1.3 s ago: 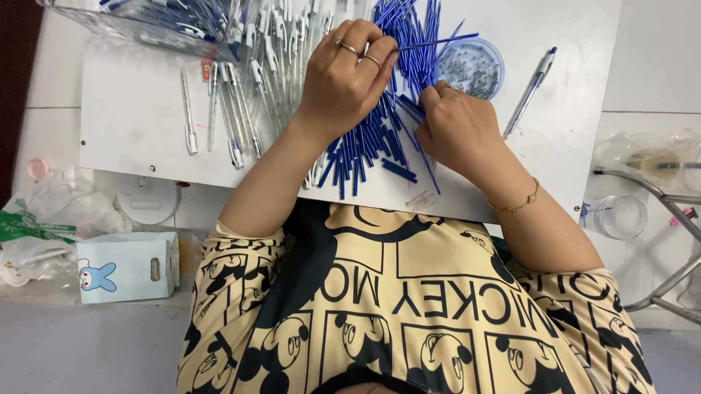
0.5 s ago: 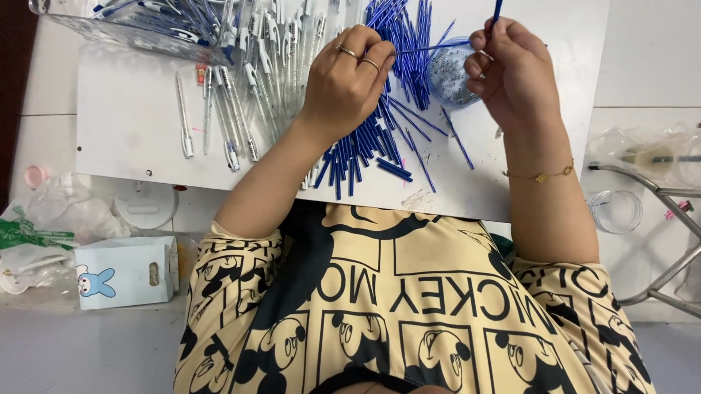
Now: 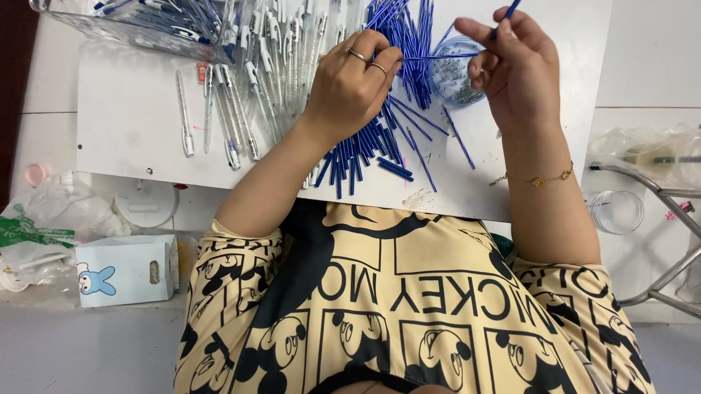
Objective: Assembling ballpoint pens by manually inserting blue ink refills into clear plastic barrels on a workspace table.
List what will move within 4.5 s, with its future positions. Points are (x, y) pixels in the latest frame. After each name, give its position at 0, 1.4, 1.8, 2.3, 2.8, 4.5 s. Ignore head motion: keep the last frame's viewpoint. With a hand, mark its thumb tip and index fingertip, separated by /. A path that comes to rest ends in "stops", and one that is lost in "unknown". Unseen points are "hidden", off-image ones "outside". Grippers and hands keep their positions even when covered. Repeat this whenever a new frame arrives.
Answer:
thin blue ink refill: (440, 57) (441, 48) (437, 50) (429, 50) (425, 36) hidden
short dark blue tube: (506, 16) (506, 18) (498, 28) (482, 46) (477, 38) (492, 39)
left hand: (399, 58)/(396, 53) (396, 59)/(391, 57) (398, 61)/(393, 56) (389, 48)/(387, 44) (393, 63)/(359, 24) (314, 18)/(308, 1)
right hand: (497, 23)/(497, 26) (491, 22)/(494, 22) (469, 36)/(474, 34) (446, 49)/(458, 46) (482, 33)/(469, 54) (503, 34)/(505, 57)

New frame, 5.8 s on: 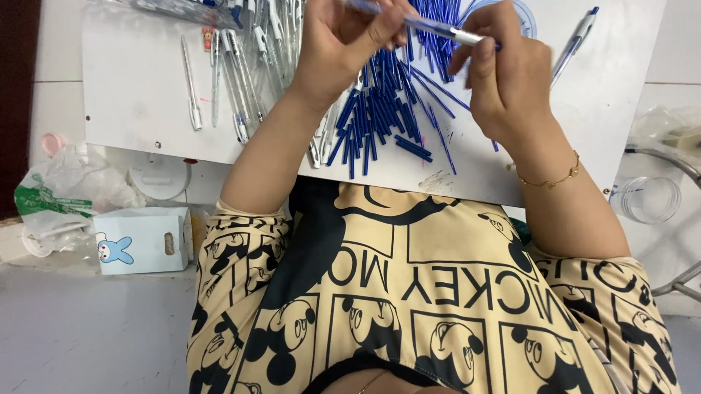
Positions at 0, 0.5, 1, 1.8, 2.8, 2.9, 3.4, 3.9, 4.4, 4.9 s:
short dark blue tube: hidden hidden (436, 72) (445, 49) (453, 59) (450, 65) (448, 68) (449, 69) (448, 71) (445, 79)
right hand: (486, 44)/(468, 35) (445, 48)/(462, 50) (429, 83)/(443, 66) (454, 65)/(448, 32) (437, 70)/(462, 51) (438, 74)/(460, 59) (439, 69)/(457, 66) (439, 70)/(460, 63) (442, 73)/(461, 63) (457, 75)/(460, 68)

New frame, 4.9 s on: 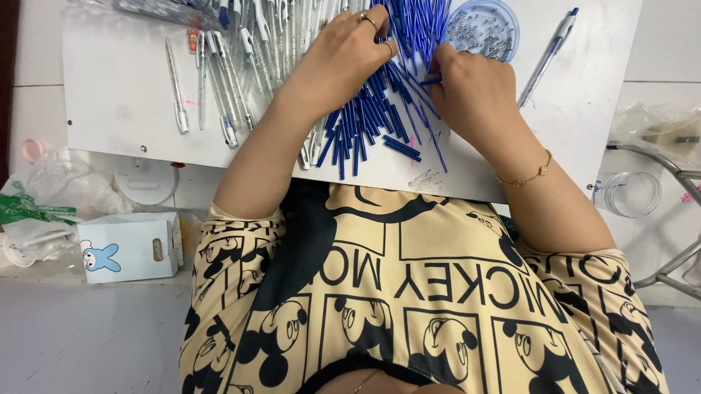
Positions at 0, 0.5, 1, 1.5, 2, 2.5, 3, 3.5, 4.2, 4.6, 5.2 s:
short dark blue tube: (432, 81) (428, 87) (444, 78) (482, 31) (479, 29) (480, 27) (482, 25) (482, 22) (444, 48) (441, 55) (436, 62)
thin blue ink refill: hidden hidden (419, 81) (483, 5) (483, 8) (484, 4) (486, 3) (484, 8) (434, 38) (431, 44) (425, 54)
left hand: (368, 55)/(378, 46) (349, 32)/(363, 32) (371, 42)/(357, 39) (374, 53)/(364, 42) (373, 56)/(365, 41) (373, 58)/(365, 42) (373, 57)/(364, 43) (373, 56)/(365, 42) (421, 55)/(427, 27) (420, 59)/(427, 39) (419, 62)/(421, 50)
right hand: (443, 77)/(446, 71) (429, 92)/(438, 79) (441, 82)/(454, 72) (501, 40)/(491, 29) (478, 44)/(491, 31) (483, 35)/(491, 25) (479, 37)/(491, 27) (478, 29)/(490, 31) (429, 51)/(426, 62) (425, 56)/(424, 72) (421, 63)/(425, 91)

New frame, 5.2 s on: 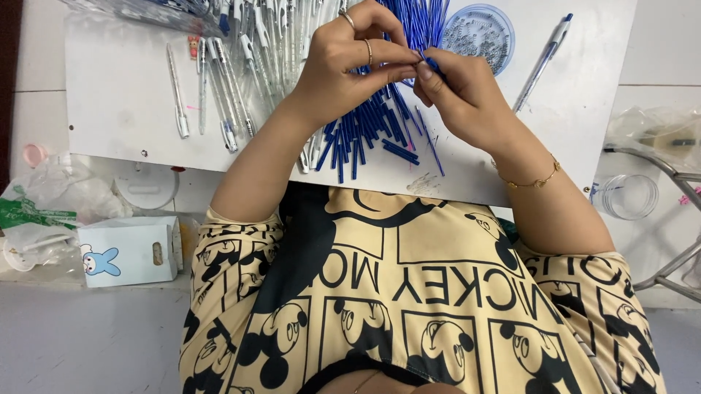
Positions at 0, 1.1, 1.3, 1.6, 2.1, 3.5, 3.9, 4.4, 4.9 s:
short dark blue tube: (434, 66) (451, 60) (456, 53) (453, 56) (452, 47) (509, 13) (536, 21) (511, 27) (490, 39)
thin blue ink refill: (423, 58) (420, 51) (421, 46) (423, 46) (428, 57) (441, 19) (431, 14) (429, 26) (418, 39)
left hand: (416, 65)/(418, 54) (404, 45)/(401, 35) (403, 44)/(399, 33) (404, 46)/(401, 34) (408, 58)/(407, 49) (391, 38)/(392, 35) (381, 29)/(380, 33) (380, 38)/(377, 43) (375, 49)/(372, 50)
right hand: (418, 67)/(423, 95) (430, 53)/(412, 51) (434, 47)/(416, 46) (433, 51)/(412, 46) (440, 48)/(423, 31) (480, 2)/outside outside/(489, 3) (474, 10)/(469, 25) (464, 27)/(463, 35)

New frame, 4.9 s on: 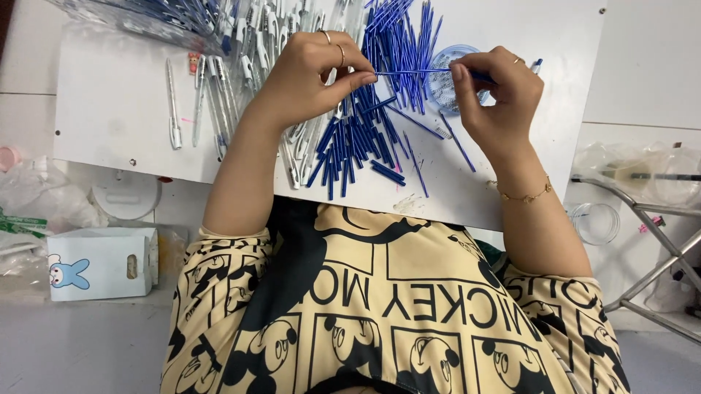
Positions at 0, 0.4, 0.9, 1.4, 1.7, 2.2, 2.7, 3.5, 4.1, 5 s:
short dark blue tube: (480, 77) (466, 91) (465, 65) (471, 57) (461, 55) (461, 61) (466, 53) (471, 55) (474, 53) (464, 57)
thin blue ink refill: (416, 72) (419, 83) (442, 47) (436, 37) (429, 39) (437, 50) (430, 38) (433, 42) (434, 42) (430, 51)
clear pen barrel with white clip: hidden hidden hidden hidden hidden outside (359, 28) (369, 30) (368, 30) (378, 43)
left hand: (376, 78)/(374, 79) (385, 84)/(383, 85) (303, 9)/(294, 22) (309, 13)/outside (307, 13)/(296, 20) outside (366, 36)/(366, 15) (367, 35)/(371, 15) (368, 35)/(371, 19) (376, 50)/(379, 36)
right hand: (457, 65)/(456, 72) (441, 79)/(441, 88) (475, 48)/(473, 68) (474, 51)/(465, 63) (465, 52)/(459, 61) (466, 55)/(461, 62) (474, 49)/(468, 61) (478, 48)/(473, 62) (480, 50)/(475, 63) (470, 54)/(464, 67)

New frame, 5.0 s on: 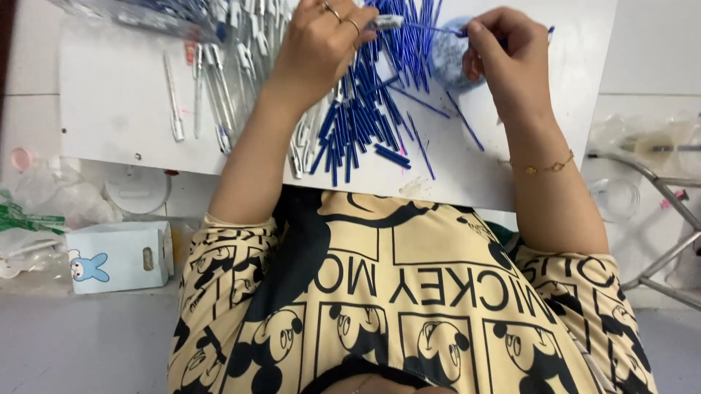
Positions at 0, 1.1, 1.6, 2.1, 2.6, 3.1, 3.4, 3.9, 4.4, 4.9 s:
clear pen barrel with white clip: (375, 22) outside hidden hidden hidden hidden hidden hidden hidden hidden
pile of short dark blue tubes: (357, 124) (357, 124) (357, 124) (356, 123) (352, 120) (363, 84) (366, 84) (367, 79) (370, 106) (370, 106)
thin blue ink refill: hidden hidden hidden hidden hidden hidden (429, 97) (459, 45) (460, 31) (435, 51)
left hand: (373, 30)/(375, 15) (287, 0)/outside outside (358, 190)/(369, 151) (388, 202)/(402, 152) (399, 162)/(400, 99) (401, 132)/(399, 74) (411, 62)/(401, 19) (432, 57)/(439, 39) (450, 56)/(440, 41)
right hand: (472, 28)/(466, 43) (477, 61)/outside (391, 130)/(386, 86) (397, 108)/(391, 90) (399, 121)/(433, 119) (420, 131)/(421, 126) (455, 110)/(457, 119) (469, 61)/(471, 40) (482, 41)/(479, 33) (451, 43)/(463, 41)

